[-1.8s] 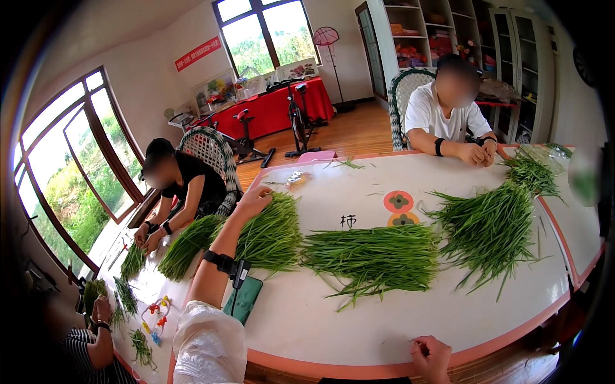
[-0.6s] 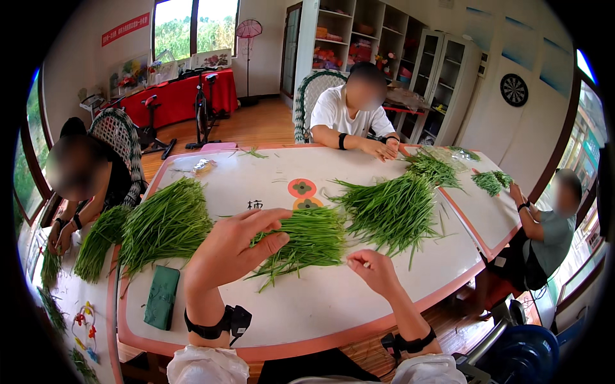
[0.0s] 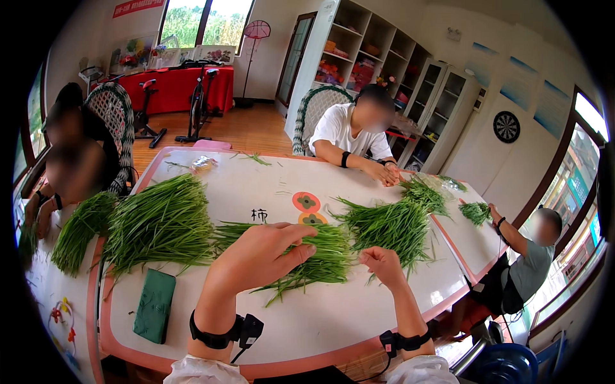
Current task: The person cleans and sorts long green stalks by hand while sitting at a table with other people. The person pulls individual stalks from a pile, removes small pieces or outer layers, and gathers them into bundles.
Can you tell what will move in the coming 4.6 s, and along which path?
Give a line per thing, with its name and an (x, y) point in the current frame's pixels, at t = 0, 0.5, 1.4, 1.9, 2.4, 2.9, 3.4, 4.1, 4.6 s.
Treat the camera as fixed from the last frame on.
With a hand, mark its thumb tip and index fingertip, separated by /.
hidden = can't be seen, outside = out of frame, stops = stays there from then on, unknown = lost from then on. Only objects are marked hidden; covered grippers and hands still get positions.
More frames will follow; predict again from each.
small bunch of long green stalks: hidden hidden (256, 238) (274, 244) (287, 250) (310, 272) (304, 269) (300, 273) (293, 257)
left hand: (312, 252)/(310, 235) (335, 256)/(339, 235) (284, 193)/(298, 193) (305, 208)/(313, 213) (317, 226)/(323, 226) (339, 249)/(339, 251) (339, 246)/(341, 249) (337, 248)/(339, 250) (322, 222)/(332, 219)
right hand: (362, 256)/(362, 258) (362, 248)/(365, 243) (339, 256)/(341, 252) (350, 256)/(347, 256) (361, 264)/(357, 256) (351, 259)/(357, 233) (354, 248)/(359, 231) (354, 247)/(346, 240) (350, 255)/(347, 254)

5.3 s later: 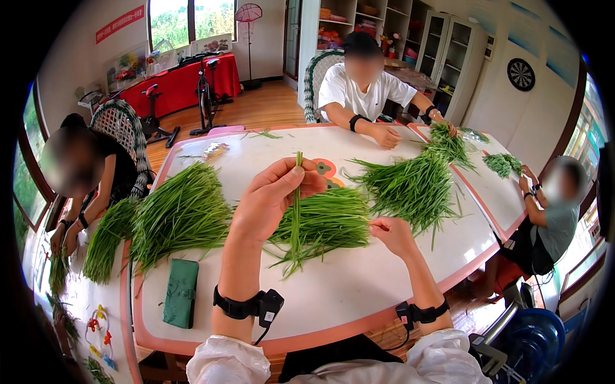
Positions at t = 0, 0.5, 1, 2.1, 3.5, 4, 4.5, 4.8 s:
small bunch of long green stalks: (297, 213) (293, 221) (306, 235) (313, 233) (306, 217) (262, 205) (283, 215) (286, 214)
left hand: (297, 167)/(312, 167) (303, 175)/(316, 176) (336, 200)/(343, 200) (333, 193)/(340, 195) (290, 165)/(303, 165) (248, 155)/(263, 147) (276, 167)/(292, 162) (283, 170)/(297, 167)
right hand: (373, 228)/(373, 227) (386, 209)/(385, 206) (374, 216)/(375, 210) (339, 226)/(338, 211) (398, 308)/(391, 307) (401, 289)/(399, 289) (356, 220)/(355, 217) (355, 224)/(353, 223)

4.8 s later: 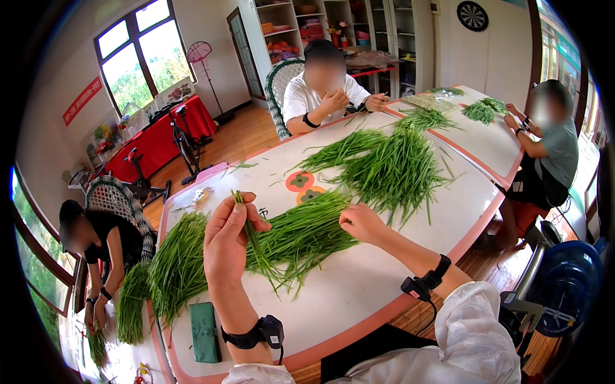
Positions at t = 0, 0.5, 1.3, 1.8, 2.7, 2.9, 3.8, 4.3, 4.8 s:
small bunch of long green stalks: (256, 242) (262, 245) (313, 263) (314, 269) (291, 260) (272, 259) (273, 261) (293, 265) (297, 257)
left hand: (239, 205)/(253, 197) (249, 209)/(262, 202) (331, 228)/(337, 229) (328, 234)/(335, 235) (301, 220)/(310, 217) (282, 215)/(292, 221) (280, 216)/(291, 219) (303, 217)/(312, 219) (300, 216)/(309, 220)
right hand: (346, 224)/(344, 223) (351, 222)/(352, 220) (349, 237)/(352, 230) (352, 236)/(352, 229) (350, 217)/(350, 213) (349, 220)/(348, 219) (349, 213)/(349, 212) (335, 224)/(333, 217) (318, 219)/(322, 208)

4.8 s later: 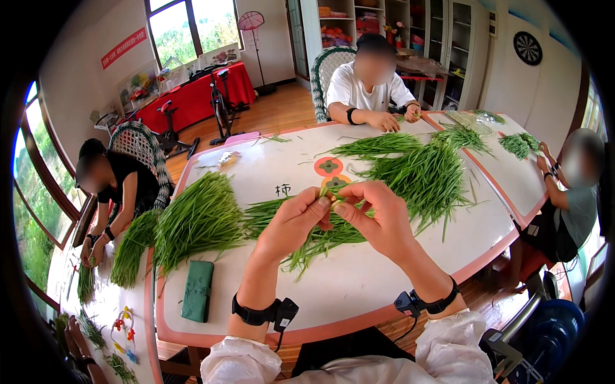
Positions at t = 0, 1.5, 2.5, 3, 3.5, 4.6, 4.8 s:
small bunch of long green stalks: (309, 238) (288, 224) (312, 245) (289, 231) (290, 229) (312, 234) (275, 224)
left hand: (322, 199)/(330, 205) (292, 186)/(305, 185) (331, 207)/(340, 209) (304, 194)/(315, 196) (299, 192)/(312, 192) (301, 187)/(313, 190) (250, 176)/(262, 174)
right hand: (340, 205)/(346, 196) (372, 230)/(372, 227) (352, 219)/(358, 210) (362, 217)/(370, 217) (331, 265)/(344, 264) (354, 224)/(359, 224) (368, 252)/(372, 253)

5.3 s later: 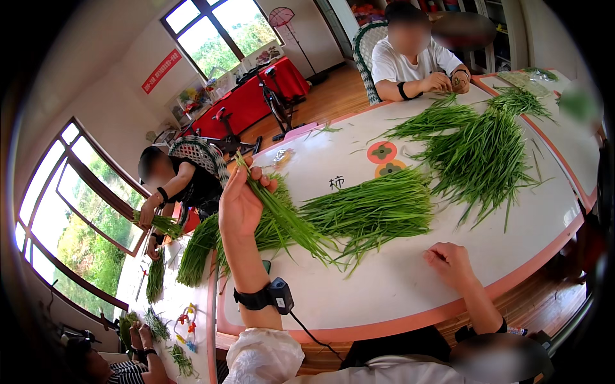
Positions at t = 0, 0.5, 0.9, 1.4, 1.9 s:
small bunch of long green stalks: (284, 213) (316, 220) (330, 218) stops
left hand: (239, 167)/(250, 160) (258, 173)/(265, 165) (273, 173)/(280, 165) (276, 175)/(284, 167) (279, 177)/(288, 169)
right hand: (428, 255)/(431, 257) (404, 263)/(406, 261) (373, 265)/(379, 252) (372, 262)/(374, 256) (384, 256)/(384, 249)

